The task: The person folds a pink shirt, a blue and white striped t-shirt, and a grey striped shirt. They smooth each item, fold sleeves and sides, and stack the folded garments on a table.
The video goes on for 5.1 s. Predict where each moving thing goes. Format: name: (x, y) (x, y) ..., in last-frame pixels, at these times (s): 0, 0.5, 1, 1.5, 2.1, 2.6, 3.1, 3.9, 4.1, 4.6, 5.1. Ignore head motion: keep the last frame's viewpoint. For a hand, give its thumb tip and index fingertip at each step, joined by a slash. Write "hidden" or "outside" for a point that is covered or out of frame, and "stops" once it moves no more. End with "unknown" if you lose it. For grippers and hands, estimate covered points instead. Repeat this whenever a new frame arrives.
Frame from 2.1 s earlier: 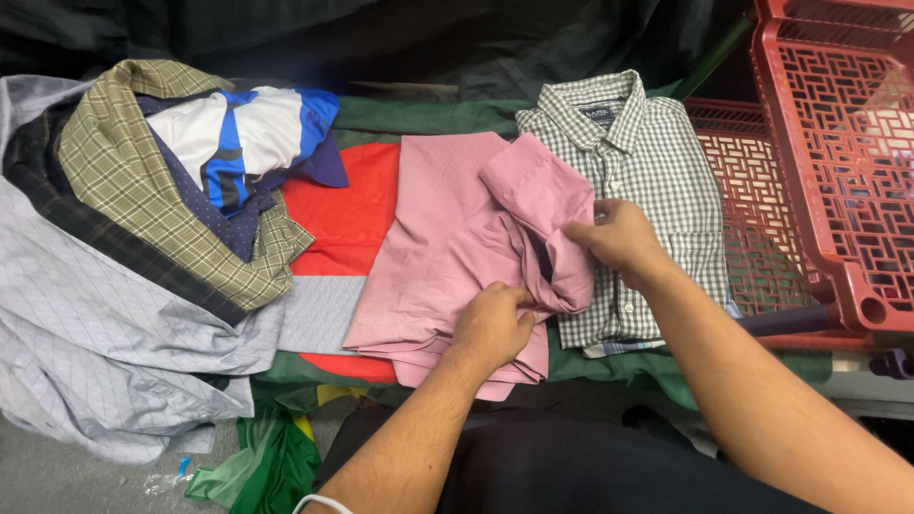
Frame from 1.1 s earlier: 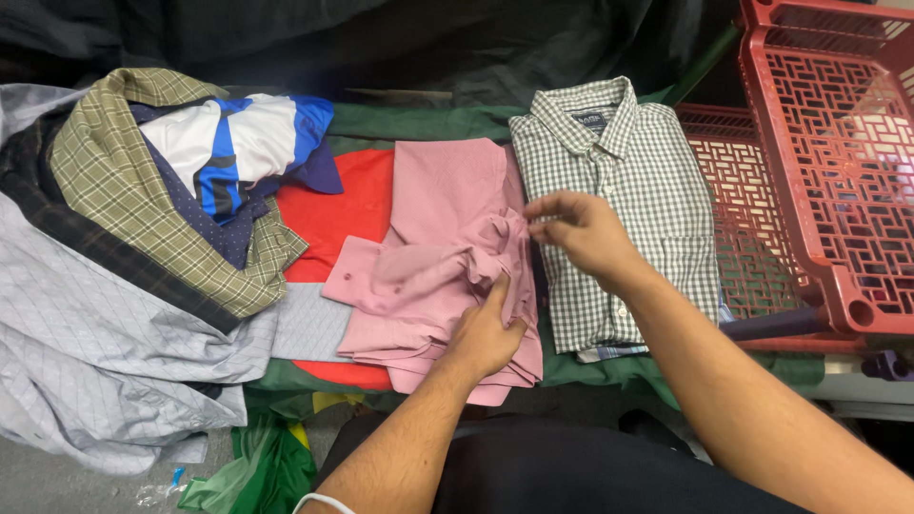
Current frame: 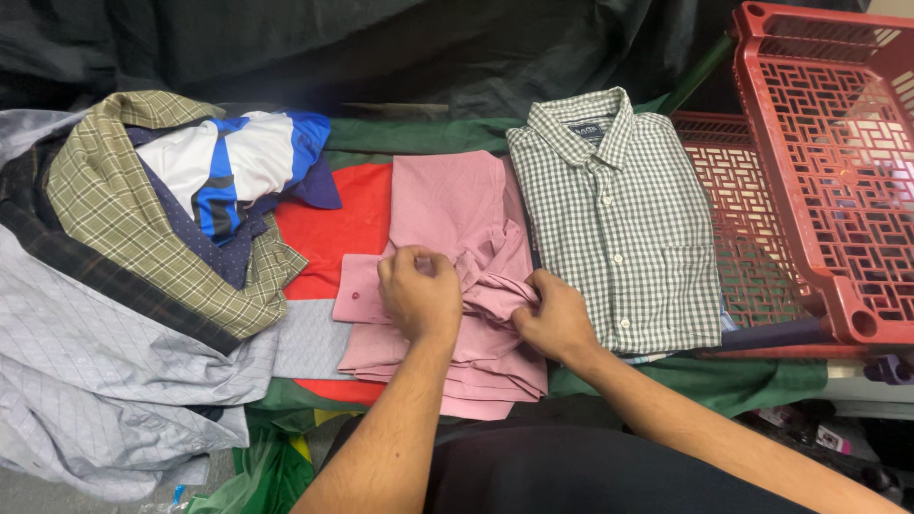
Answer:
pink button-up shirt: (460, 278) (455, 286) (446, 275) (442, 259) (444, 280) (452, 283) (446, 285) (450, 292) (456, 293) (460, 294) (460, 288)
left hand: (436, 253)/(425, 250) (414, 242)/(423, 205) (371, 245)/(372, 255) (347, 197)/(365, 230) (313, 236)/(326, 272) (429, 284)/(413, 274) (443, 363)/(445, 344) (382, 343)/(351, 335) (373, 333)/(377, 325) (331, 273)/(362, 295) (365, 265)/(383, 268)
right hand: (524, 308)/(531, 291) (527, 306)/(537, 305) (516, 313)/(519, 311) (483, 342)/(482, 328) (512, 289)/(507, 265) (516, 267)/(518, 257) (508, 270)/(511, 255) (483, 353)/(508, 300) (478, 360)/(513, 293) (477, 384)/(524, 295) (507, 294)/(521, 281)

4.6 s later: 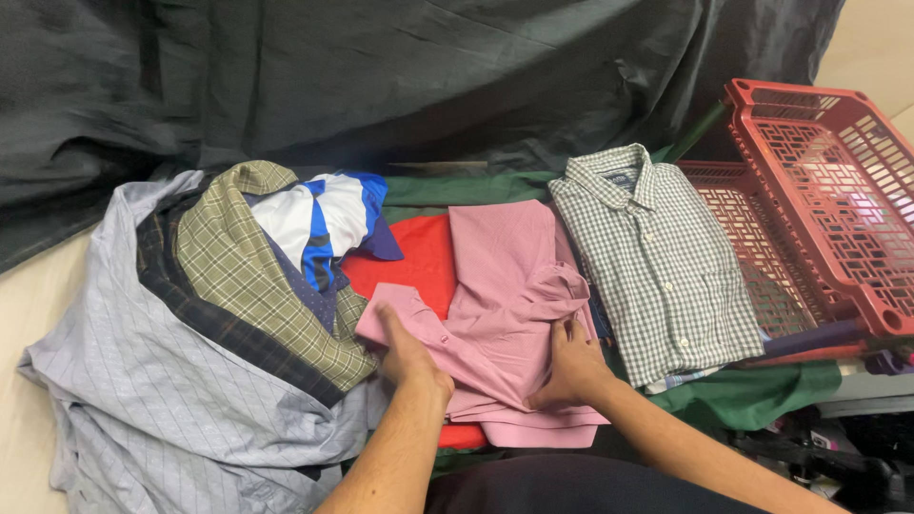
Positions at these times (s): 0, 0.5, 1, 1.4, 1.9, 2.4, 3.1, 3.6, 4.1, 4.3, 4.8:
pink button-up shirt: (511, 321) (509, 315) (514, 314) (511, 316) (508, 311) (517, 315) (511, 301) (514, 297) (515, 311) (515, 308) (575, 275)
left hand: (389, 309)/(411, 329) (428, 298)/(437, 301) (433, 299)/(440, 291) (455, 278)/(457, 265) (590, 325)/(573, 279) (466, 335)/(437, 316) (453, 374)/(434, 372) (458, 351)/(430, 346) (490, 299)/(445, 285) (496, 276)/(456, 264) (593, 299)/(597, 284)
right hand: (534, 408)/(565, 318) (547, 319)/(553, 306) (518, 342)/(554, 306) (499, 377)/(523, 309) (573, 323)/(568, 322) (567, 306)/(577, 294) (557, 296)/(560, 303) (547, 298)/(541, 289) (553, 316)/(540, 327) (550, 317)/(537, 327) (599, 283)/(556, 313)

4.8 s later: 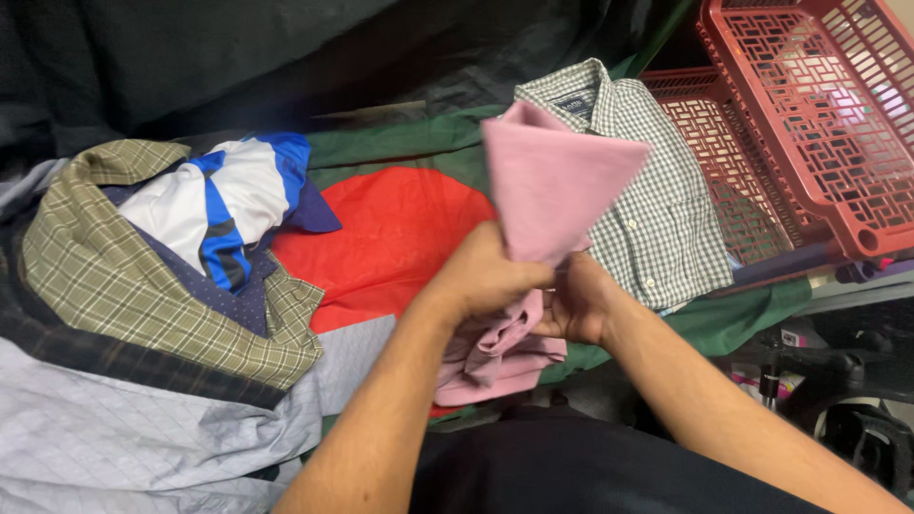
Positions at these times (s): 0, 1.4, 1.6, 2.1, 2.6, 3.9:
pink button-up shirt: (531, 236) (645, 189) (645, 189) (621, 199) (612, 206) (630, 211)
left hand: (546, 273)/(552, 251) (524, 220)/(527, 238) (525, 218)/(531, 242) (617, 269)/(586, 281) (586, 320)/(577, 322) (539, 166)/(521, 150)
right hand: (560, 240)/(517, 277) (557, 256)/(538, 251) (555, 251)/(541, 263) (670, 178)/(716, 156) (682, 183)/(713, 194) (654, 109)/(650, 97)

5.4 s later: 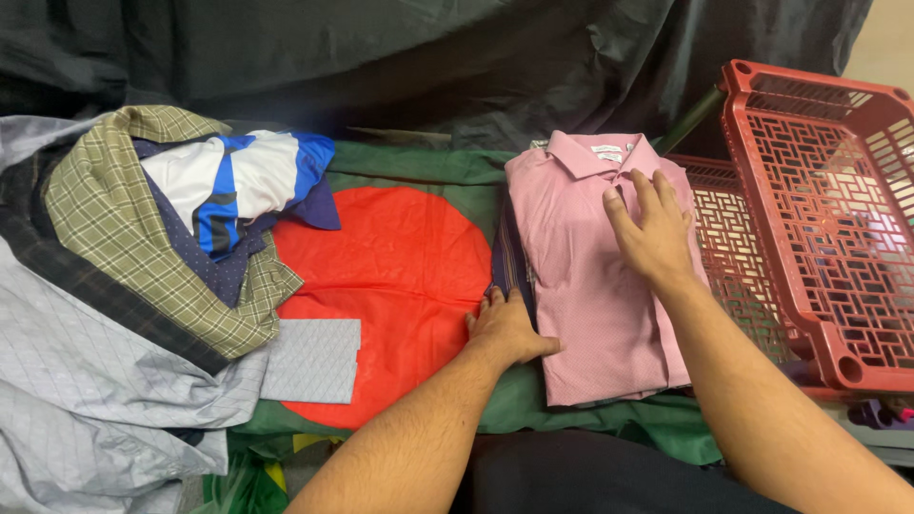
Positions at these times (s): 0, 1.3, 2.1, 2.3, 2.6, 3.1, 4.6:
pink button-up shirt: (603, 268) (589, 286) (582, 293) stops
blue and white striped t-shirt: (233, 181) (233, 181) (233, 181) (233, 181) (233, 181) (243, 182) (551, 130)
left hand: (557, 350)/(508, 285) (444, 319)/(425, 292) (153, 223)/(102, 196) (137, 243)/(78, 206) (113, 252)/(81, 211) (141, 247)/(79, 201) (292, 268)/(311, 254)
right hand: (610, 198)/(637, 172) (551, 244)/(575, 217) (278, 255)/(285, 239) (240, 276)/(248, 259) (218, 274)/(230, 257) (206, 244)/(203, 223) outside

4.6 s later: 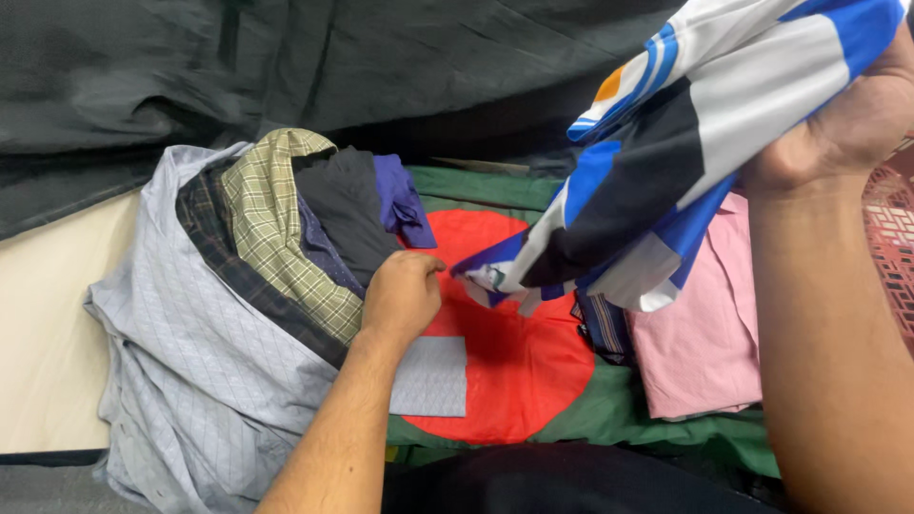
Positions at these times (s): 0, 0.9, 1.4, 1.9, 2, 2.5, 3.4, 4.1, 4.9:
blue and white striped t-shirt: (685, 157) (499, 328) (503, 335) (512, 338) (515, 340) (530, 338) (583, 274) (613, 274) (571, 250)
left hand: (431, 273)/(444, 261) (435, 292)/(418, 279) (395, 284)/(385, 275) (482, 317)/(458, 309) (479, 312)/(456, 298) (545, 266)/(529, 255) (488, 296)/(477, 290) (601, 222)/(603, 204) (535, 180)/(545, 173)
right hand: outside (572, 302)/(587, 294) (608, 303)/(602, 302) (552, 339)/(558, 337) (554, 336)/(559, 335) (538, 311)/(526, 298) (708, 176)/(647, 187) (732, 211)/(674, 186) (681, 208)/(659, 196)

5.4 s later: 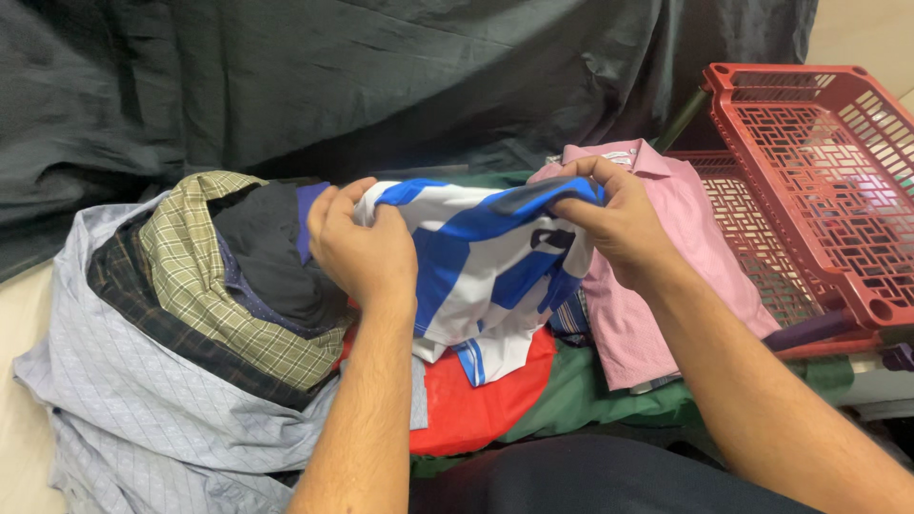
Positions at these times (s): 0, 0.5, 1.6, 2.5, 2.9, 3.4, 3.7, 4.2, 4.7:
blue and white striped t-shirt: (483, 264) (489, 275) (469, 272) (509, 249) (500, 251) (501, 253) (462, 246) (506, 274) (478, 281)
left hand: (377, 202)/(367, 178) (434, 195)/(428, 223) (414, 201)/(416, 181) (404, 284)/(389, 270) (450, 219)/(430, 212) (474, 218)/(488, 193) (418, 209)/(416, 198) (510, 238)/(515, 241) (469, 207)/(475, 260)
right hand: (555, 208)/(557, 182) (548, 205)/(533, 194) (520, 270)/(510, 255) (674, 124)/(629, 142) (623, 146)/(582, 159) (532, 244)/(518, 217) (526, 259)/(510, 251) (559, 184)/(532, 186) (512, 255)/(506, 197)

